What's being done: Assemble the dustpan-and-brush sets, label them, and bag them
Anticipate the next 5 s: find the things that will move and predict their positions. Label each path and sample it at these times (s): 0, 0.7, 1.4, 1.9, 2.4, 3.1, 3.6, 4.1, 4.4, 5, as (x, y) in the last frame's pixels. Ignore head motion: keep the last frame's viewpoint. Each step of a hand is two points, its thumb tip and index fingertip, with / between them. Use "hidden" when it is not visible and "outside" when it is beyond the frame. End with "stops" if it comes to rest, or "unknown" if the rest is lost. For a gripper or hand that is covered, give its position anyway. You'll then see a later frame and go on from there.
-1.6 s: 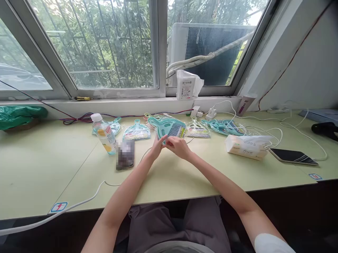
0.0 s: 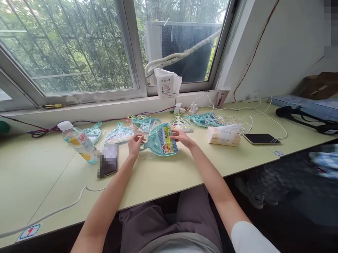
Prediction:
teal dustpan: (160, 141) (160, 129) (164, 147) (170, 148) (163, 149) (163, 148) (163, 149) (153, 143) (157, 147) (156, 150)
teal hand brush with blue bristles: (162, 140) (161, 129) (163, 146) (164, 150) (163, 148) (164, 146) (165, 146) (175, 140) (181, 136) (184, 148)
colorful paper label: (167, 140) (168, 131) (194, 132) stops
clear plastic bag: (154, 138) (127, 136) (124, 136) stops
left hand: (144, 135)/(142, 134) (144, 133)/(143, 127) (153, 138)/(157, 141) (157, 141)/(160, 140) (155, 141)/(157, 139) (155, 138)/(158, 136) (155, 138)/(158, 135) (142, 136)/(147, 139) (145, 137)/(147, 143) (140, 138)/(141, 143)
right hand: (169, 137)/(167, 132) (172, 130)/(172, 127) (184, 126)/(180, 131) (159, 140)/(161, 138) (158, 140)/(161, 140) (162, 138)/(165, 139) (162, 138)/(165, 139) unknown

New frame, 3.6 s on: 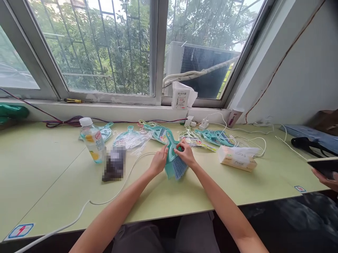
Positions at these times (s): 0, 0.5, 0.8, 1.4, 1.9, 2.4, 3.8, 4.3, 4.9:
teal dustpan: (174, 161) (163, 152) (166, 157) (165, 161) (165, 162) (169, 161) (185, 170) (184, 170) (179, 162)
teal hand brush with blue bristles: (175, 157) (187, 153) (194, 150) (194, 163) (193, 165) (191, 164) (186, 170) (186, 170) (179, 163)
left hand: (168, 148)/(171, 145) (154, 143)/(157, 147) (156, 145)/(157, 151) (151, 145)/(151, 150) (154, 148)/(149, 155) (159, 152)/(154, 159) (166, 160)/(168, 162) (166, 160)/(167, 163) (179, 158)/(175, 148)

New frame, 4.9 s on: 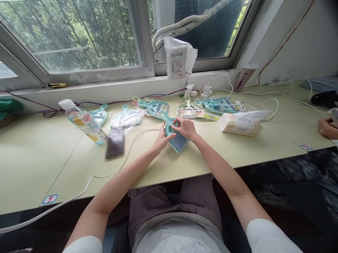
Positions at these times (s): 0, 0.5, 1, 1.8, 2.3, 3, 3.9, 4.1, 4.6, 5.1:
teal dustpan: (175, 136) (170, 127) (161, 123) (158, 120) (160, 119) (161, 118) (162, 117) (162, 117) (168, 114) (166, 117)
teal hand brush with blue bristles: (175, 136) (171, 127) (162, 123) (158, 120) (160, 118) (161, 118) (162, 116) (163, 116) (168, 113) (166, 116)
colorful paper label: (209, 117) (212, 117) (197, 108) (164, 123) (166, 122) (168, 123) (170, 122) (169, 122) (175, 118) (173, 121)
left hand: (174, 131)/(170, 122) (167, 129)/(164, 125) (157, 126)/(154, 122) (160, 128)/(155, 118) (163, 128)/(156, 117) (163, 129)/(156, 118) (163, 126)/(157, 116) (162, 125)/(158, 115) (140, 122)/(140, 115) (137, 122)/(144, 116)
right hand: (173, 124)/(174, 125) (199, 115)/(206, 109) (195, 110)/(192, 107) (169, 129)/(163, 117) (168, 124)/(170, 116) (166, 126)/(167, 123) (168, 124)/(169, 121) (168, 124)/(169, 121) (173, 120)/(175, 118) (171, 123)/(172, 120)

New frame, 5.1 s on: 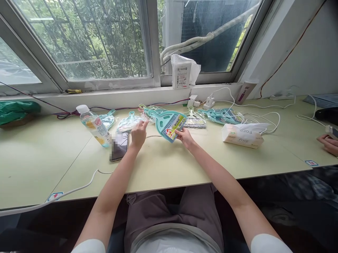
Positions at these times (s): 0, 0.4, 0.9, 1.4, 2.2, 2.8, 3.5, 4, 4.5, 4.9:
teal dustpan: (170, 124) (172, 122) (175, 122) (168, 130) (167, 130) (169, 123) (170, 122) (173, 123) (165, 130) (163, 132)
teal hand brush with blue bristles: (170, 124) (172, 122) (175, 121) (168, 130) (166, 129) (169, 122) (169, 121) (173, 122) (164, 128) (163, 129)
colorful paper label: (176, 128) (179, 126) (182, 125) (175, 130) (172, 131) (176, 125) (176, 126) (178, 126) (170, 131) (169, 133)
clear plastic bag: (134, 122) (140, 117) (143, 126) (147, 120) (150, 121) (155, 114) (164, 116) (163, 116) (159, 124) (157, 128)
left hand: (143, 127)/(149, 122) (151, 129)/(156, 128) (145, 131)/(150, 131) (144, 130)/(146, 130) (153, 128)/(155, 128) (146, 121)/(148, 120) (165, 132)/(171, 128) (164, 128)/(154, 119) (163, 133)/(162, 135) (162, 136)/(168, 130)
right hand: (174, 130)/(176, 127) (176, 128)/(178, 126) (179, 127)/(180, 124) (176, 134)/(175, 130) (171, 134)/(172, 129) (174, 129)/(176, 127) (174, 129)/(175, 128) (174, 128)/(176, 128) (167, 135)/(169, 131) (167, 136)/(168, 132)

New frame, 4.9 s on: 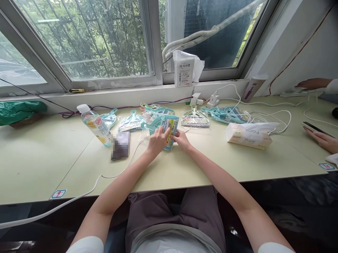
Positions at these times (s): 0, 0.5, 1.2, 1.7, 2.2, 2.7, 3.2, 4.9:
teal dustpan: (164, 131) (162, 133) (161, 134) (163, 133) (168, 130) (170, 127) (173, 122) (168, 123)
teal hand brush with blue bristles: (164, 129) (161, 129) (160, 131) (163, 130) (167, 127) (169, 125) (173, 120) (168, 122)
colorful paper label: (171, 132) (169, 134) (169, 135) (170, 134) (173, 131) (176, 130) (177, 127) (174, 128)
clear plastic bag: (158, 127) (156, 130) (155, 131) (158, 131) (164, 127) (167, 125) (170, 121) (167, 124)
left hand: (163, 136)/(169, 129) (166, 135)/(166, 124) (165, 138)/(165, 126) (167, 137)/(165, 125) (165, 138)/(171, 126) (170, 137)/(172, 129) (167, 131)/(171, 129) (159, 123)/(167, 123)
right hand: (168, 136)/(169, 132) (166, 138)/(168, 133) (166, 139)/(168, 134) (167, 138)/(168, 133) (171, 134)/(173, 130) (173, 132)/(175, 129) (176, 129)/(179, 128) (173, 129)/(173, 127)

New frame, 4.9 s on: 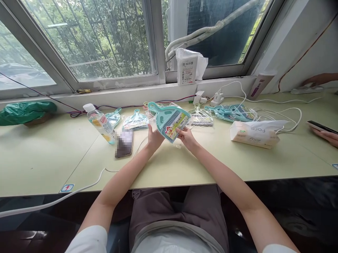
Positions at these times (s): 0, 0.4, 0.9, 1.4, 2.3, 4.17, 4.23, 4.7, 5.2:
teal dustpan: (171, 122) (173, 120) (172, 120) (172, 121) (168, 124) (172, 120) (173, 121) (172, 121) (197, 116)
teal hand brush with blue bristles: (171, 120) (173, 119) (172, 119) (172, 120) (167, 122) (172, 119) (173, 119) (172, 120) (197, 114)
colorful paper label: (176, 126) (178, 126) (178, 126) (177, 126) (170, 129) (174, 127) (174, 128) (173, 128) (196, 122)
clear plastic bag: (169, 122) (172, 122) (172, 121) (172, 122) (168, 126) (172, 122) (173, 123) (172, 123) (197, 117)
left hand: (161, 122)/(170, 122) (172, 131)/(171, 124) (171, 132)/(167, 123) (171, 133)/(166, 123) (161, 130)/(165, 128) (164, 127)/(160, 125) (165, 127)/(160, 126) (163, 126)/(160, 126) (165, 129)/(163, 125)
right hand: (175, 127)/(176, 126) (178, 127)/(178, 125) (174, 131)/(174, 126) (174, 131)/(174, 127) (182, 127)/(185, 127) unknown

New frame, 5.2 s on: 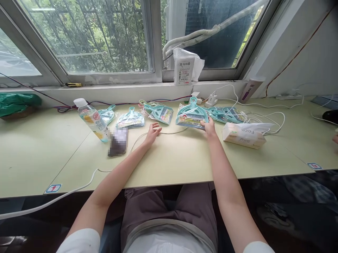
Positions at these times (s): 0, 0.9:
teal dustpan: (192, 116) (201, 109)
teal hand brush with blue bristles: (192, 115) (202, 107)
colorful paper label: (191, 122) (199, 115)
clear plastic bag: (192, 117) (201, 110)
left hand: (161, 128)/(159, 124) (182, 118)/(182, 120)
right hand: (201, 121)/(204, 114) (208, 119)/(212, 113)

